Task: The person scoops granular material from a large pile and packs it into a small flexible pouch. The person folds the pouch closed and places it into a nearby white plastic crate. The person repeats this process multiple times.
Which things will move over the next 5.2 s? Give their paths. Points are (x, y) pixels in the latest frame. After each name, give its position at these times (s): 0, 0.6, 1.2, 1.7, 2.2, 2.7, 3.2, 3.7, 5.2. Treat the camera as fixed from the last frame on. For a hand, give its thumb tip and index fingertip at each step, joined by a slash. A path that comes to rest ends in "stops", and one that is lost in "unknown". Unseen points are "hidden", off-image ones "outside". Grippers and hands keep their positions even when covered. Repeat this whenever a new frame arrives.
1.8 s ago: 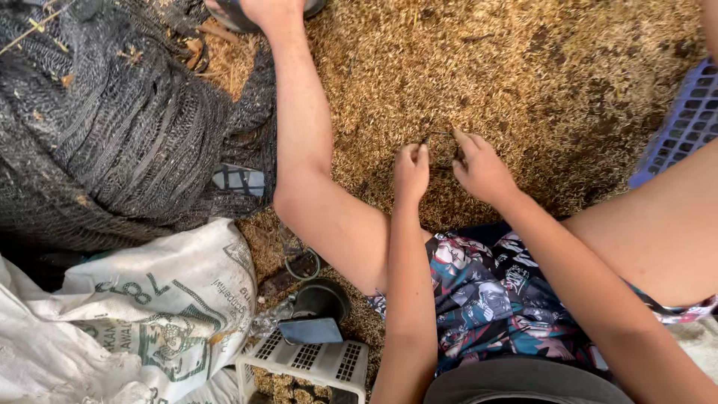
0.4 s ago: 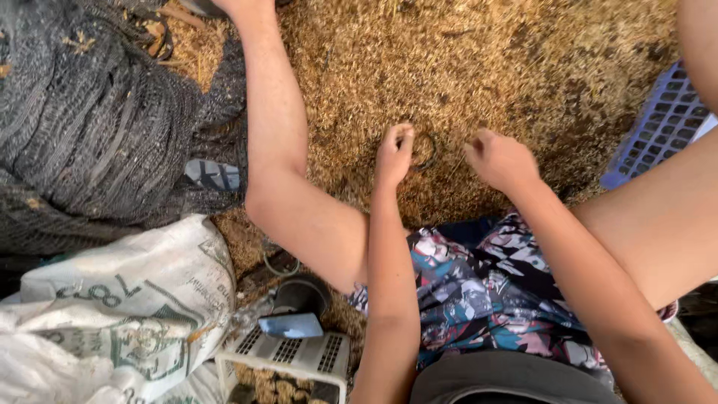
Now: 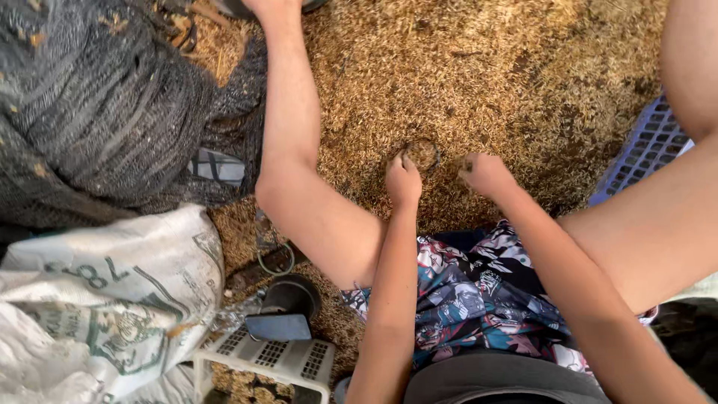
left hand: (406, 159)/(406, 159) (415, 145)/(410, 150) (409, 138)/(409, 142) (424, 133)/(426, 130) (422, 141)/(424, 138) (399, 131)/(405, 141) (414, 154)/(404, 160) (421, 146)/(410, 157) (422, 155)/(407, 149)
right hand: (459, 173)/(463, 165) (434, 178)/(433, 147) (472, 135)/(475, 118) (427, 190)/(426, 151) (436, 193)/(428, 154) (458, 174)/(472, 153) (434, 161)/(434, 146) (440, 168)/(445, 151) (444, 162)/(452, 148)

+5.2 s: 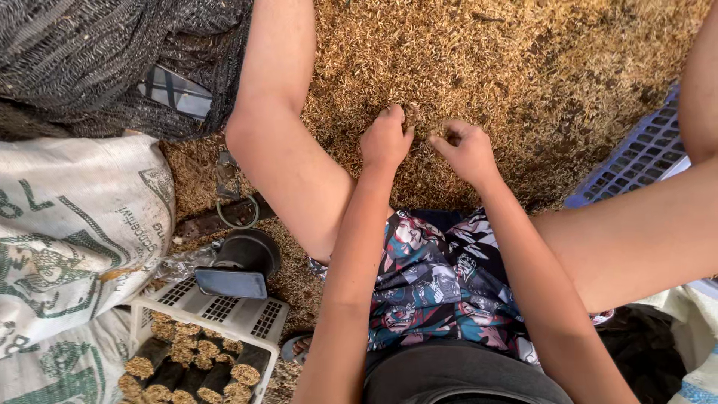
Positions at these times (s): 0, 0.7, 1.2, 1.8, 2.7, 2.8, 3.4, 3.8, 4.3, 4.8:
left hand: (412, 128)/(397, 119) (399, 88)/(400, 100) (400, 60)/(396, 53) (411, 114)/(407, 120) (414, 101)/(398, 107) (415, 106)/(399, 109) (414, 113)/(408, 122) (408, 112)/(398, 126) (405, 124)/(398, 131) (424, 110)/(427, 107)
right hand: (434, 141)/(445, 127) (428, 136)/(430, 115) (436, 140)/(437, 130) (427, 152)/(416, 119) (416, 153)/(416, 139) (419, 143)/(419, 133) (419, 136)/(422, 130) (415, 154)/(415, 120) (413, 168)/(408, 128) (403, 169)/(421, 123)

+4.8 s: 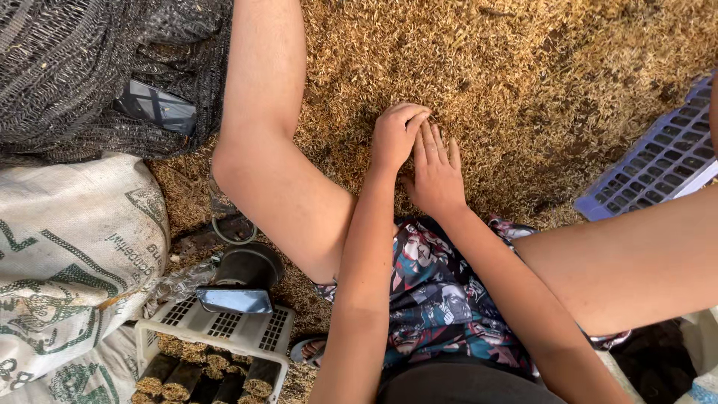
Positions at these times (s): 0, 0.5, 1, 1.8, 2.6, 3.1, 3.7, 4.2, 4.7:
small black plastic pouch: (426, 130) (424, 129) (420, 137) (429, 139) outside outside outside stops
left hand: (424, 113)/(428, 108) (414, 106)/(418, 100) (403, 118)/(394, 131) (409, 120)/(406, 109) (384, 127)/(384, 126) (383, 134)/(378, 132) (387, 134)/(381, 128) (396, 150)/(389, 141) (431, 161)/(421, 155)
right hand: (403, 177)/(422, 128) (454, 163)/(482, 138) (434, 144)/(430, 121) (433, 132)/(462, 94) outside outside outside (577, 324)/(582, 325) (590, 323)/(595, 323)

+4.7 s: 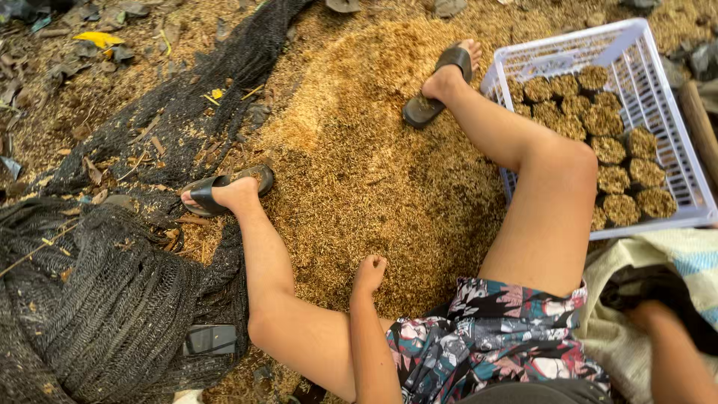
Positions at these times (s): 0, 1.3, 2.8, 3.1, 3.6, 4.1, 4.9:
small black plastic pouch: hidden hidden (365, 245) (367, 249) (363, 236) (373, 225) (378, 229)
left hand: (385, 259)/(382, 262) (394, 249)/(370, 239) (356, 248)/(346, 247) (362, 254)/(349, 252) (356, 243)/(352, 241) (383, 233)/(374, 226) (360, 234)/(360, 229)
right hand: (612, 303)/(625, 302) (466, 180)/(473, 165) (464, 145)/(460, 135) (447, 67)/(451, 47) (364, 219)/(363, 203) (381, 227)/(381, 220) (394, 216)/(387, 225)

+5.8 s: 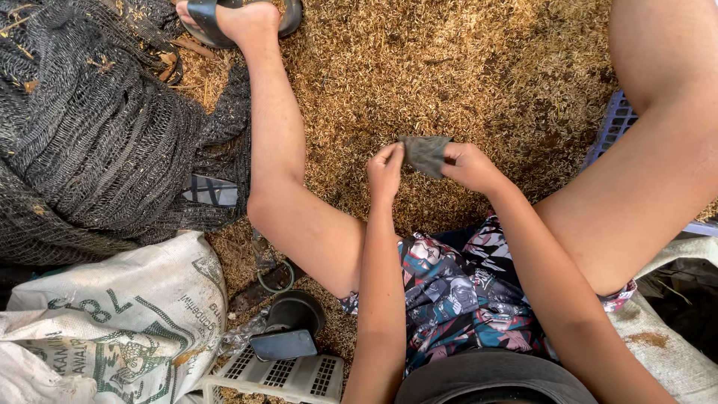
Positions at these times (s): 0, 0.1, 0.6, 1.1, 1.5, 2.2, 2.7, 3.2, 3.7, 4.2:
small black plastic pouch: (425, 155) (428, 155) (420, 156) (414, 156) (390, 142) (410, 149) (413, 152) (416, 152) (418, 159) (406, 155)
left hand: (399, 146)/(402, 143) (404, 150)/(408, 149) (396, 146)/(398, 144) (414, 164)/(396, 135) (381, 152)/(383, 153) (401, 160)/(400, 138) (406, 165)/(404, 138) (404, 165)/(403, 142) (404, 166)/(406, 142) (404, 164)/(400, 144)
right hand: (438, 169)/(427, 159) (432, 167)/(425, 153) (442, 146)/(440, 138) (429, 149)/(429, 141) (406, 169)/(409, 137) (436, 153)/(435, 137) (422, 147)/(424, 132) (435, 204)/(450, 174) (426, 172)/(426, 151) (417, 146)/(413, 142)

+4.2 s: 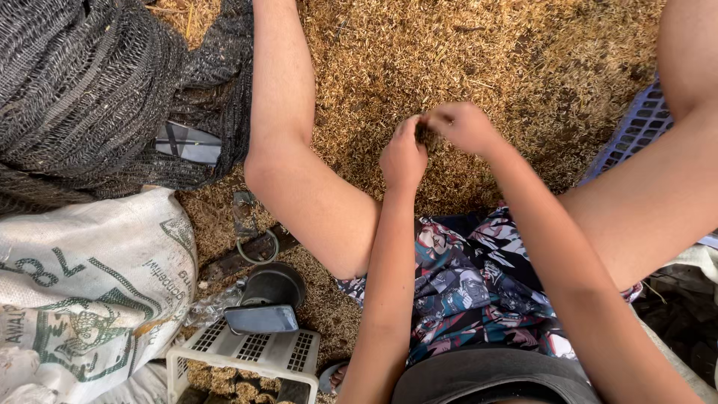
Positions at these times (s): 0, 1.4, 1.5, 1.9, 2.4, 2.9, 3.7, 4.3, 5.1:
left hand: (420, 141)/(418, 119) (415, 132)/(410, 129) (413, 129)/(408, 127) (422, 143)/(402, 144) (416, 130)/(403, 137) (420, 135)/(416, 138) (425, 128)/(426, 125) (411, 127)/(401, 137) (407, 129)/(403, 137)
right hand: (436, 124)/(431, 120) (435, 157)/(419, 135) (434, 150)/(422, 134) (459, 146)/(479, 119) (437, 137)/(438, 129) (440, 158)/(425, 136) (459, 161)/(456, 152) (436, 138)/(433, 108) (458, 138)/(463, 130)

